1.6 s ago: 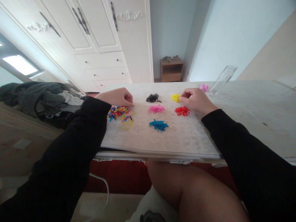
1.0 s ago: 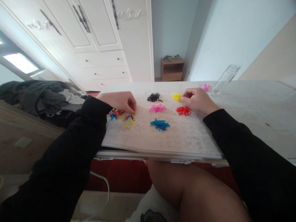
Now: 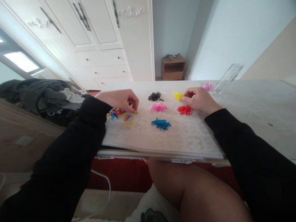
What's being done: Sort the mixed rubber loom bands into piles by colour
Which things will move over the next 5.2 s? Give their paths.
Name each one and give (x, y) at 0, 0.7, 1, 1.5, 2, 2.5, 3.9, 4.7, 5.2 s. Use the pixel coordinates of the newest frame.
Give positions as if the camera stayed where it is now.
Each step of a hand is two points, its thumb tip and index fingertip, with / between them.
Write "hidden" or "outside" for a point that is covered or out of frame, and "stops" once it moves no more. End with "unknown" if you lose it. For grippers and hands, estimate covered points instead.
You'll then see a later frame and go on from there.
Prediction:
black loom band: (136, 113) (160, 93) (161, 88) (161, 93) (162, 92) (163, 87) hidden hidden hidden
yellow loom band: (135, 114) (159, 94) hidden hidden hidden (157, 90) (159, 93) stops
left hand: (133, 113)/(133, 114) (162, 97)/(160, 94) (164, 91)/(160, 90) (163, 95)/(158, 94) (163, 96)/(160, 95) (159, 91)/(156, 92) (157, 92)/(157, 92) (161, 95)/(159, 93) (162, 95)/(158, 94)
right hand: (183, 99)/(184, 101) (171, 93)/(172, 97) (163, 87)/(160, 91) (163, 93)/(161, 96) (165, 92)/(164, 95) (169, 89)/(167, 91) (161, 93)/(162, 94) (162, 96)/(162, 96) (164, 94)/(163, 96)

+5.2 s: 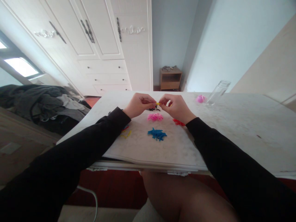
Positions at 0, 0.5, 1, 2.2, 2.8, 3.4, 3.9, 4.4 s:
yellow loom band: (158, 104) (175, 98) hidden hidden hidden hidden hidden hidden
small bunch of mixed loom bands: hidden hidden hidden hidden hidden hidden (134, 110) (146, 108)
left hand: (158, 106)/(155, 104) (157, 105)/(154, 104) (155, 104)/(153, 104) (126, 120)/(127, 119) (131, 115)/(131, 113) (132, 115)/(132, 111) (135, 113)/(133, 111) (155, 107)/(149, 106)
right hand: (160, 105)/(160, 106) (177, 100)/(176, 100) (178, 104)/(177, 105) (179, 102)/(177, 103) (178, 102)/(176, 104) (179, 103)/(176, 104) (178, 103)/(176, 104) (156, 109)/(157, 109)

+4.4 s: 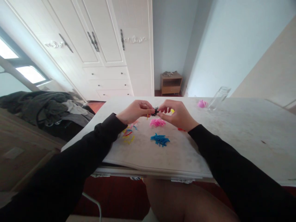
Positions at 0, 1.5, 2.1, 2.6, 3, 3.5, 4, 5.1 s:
small bunch of mixed loom bands: (149, 114) (151, 111) (152, 112) (145, 114) (145, 114) (151, 112) (153, 113) (158, 116)
red loom band: hidden hidden (146, 122) (145, 122) (146, 119) (156, 116) (177, 116) hidden
left hand: (158, 113)/(152, 112) (156, 107)/(148, 107) (157, 109)/(150, 108) (149, 121)/(146, 115) (149, 121)/(147, 115) (160, 116)/(152, 110) (160, 118)/(154, 113) (161, 118)/(160, 115)
right hand: (159, 114)/(159, 115) (181, 108)/(181, 110) (171, 110)/(173, 113) (172, 111)/(173, 113) (171, 111)/(173, 114) (153, 120)/(156, 121) (177, 115)/(179, 117) (162, 120)/(162, 120)

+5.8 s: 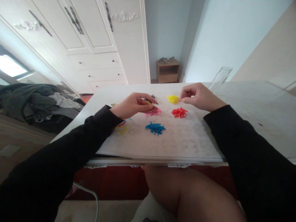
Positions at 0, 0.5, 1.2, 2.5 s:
small bunch of mixed loom bands: (153, 105) (153, 108) (153, 112) (153, 107)
left hand: (157, 109)/(155, 105) (157, 113)/(152, 110) (157, 120)/(156, 108) (157, 110)/(157, 106)
right hand: (181, 101)/(184, 102) (177, 100)/(180, 102) (155, 112)/(151, 116) (172, 95)/(172, 97)

